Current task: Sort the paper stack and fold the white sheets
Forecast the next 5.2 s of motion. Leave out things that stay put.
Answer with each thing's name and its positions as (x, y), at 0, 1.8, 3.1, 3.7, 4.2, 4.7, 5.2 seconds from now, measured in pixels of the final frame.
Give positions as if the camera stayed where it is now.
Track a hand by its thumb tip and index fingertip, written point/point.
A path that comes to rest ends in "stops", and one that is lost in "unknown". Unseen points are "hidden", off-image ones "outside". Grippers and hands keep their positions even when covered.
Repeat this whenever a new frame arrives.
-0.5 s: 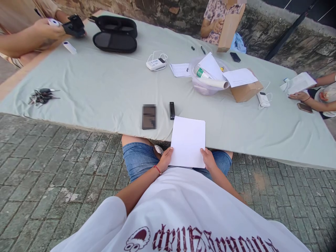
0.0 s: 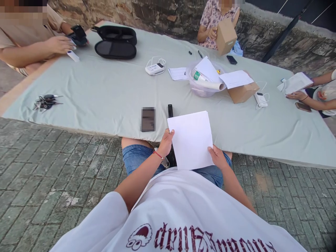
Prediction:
stack of white paper sheets: (192, 140) (199, 128) (197, 140) (195, 143) (192, 146) stops
left hand: (175, 129)/(176, 127) (182, 114)/(184, 112) (183, 130)/(185, 129) (182, 148)/(184, 148) (179, 147)/(179, 149) (181, 149)/(182, 149) (181, 149)/(183, 150)
right hand: (209, 148)/(205, 145) (213, 131)/(212, 126) (214, 139)/(210, 139) (209, 139)/(206, 141) (206, 140)/(204, 143) (205, 142)/(203, 142) (211, 140)/(209, 142)

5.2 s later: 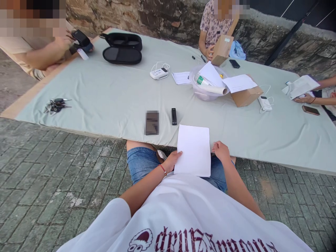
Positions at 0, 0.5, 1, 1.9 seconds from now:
right hand: (214, 143)/(212, 146) (187, 124)/(184, 122) (185, 126)/(182, 124) (185, 128)/(183, 126)

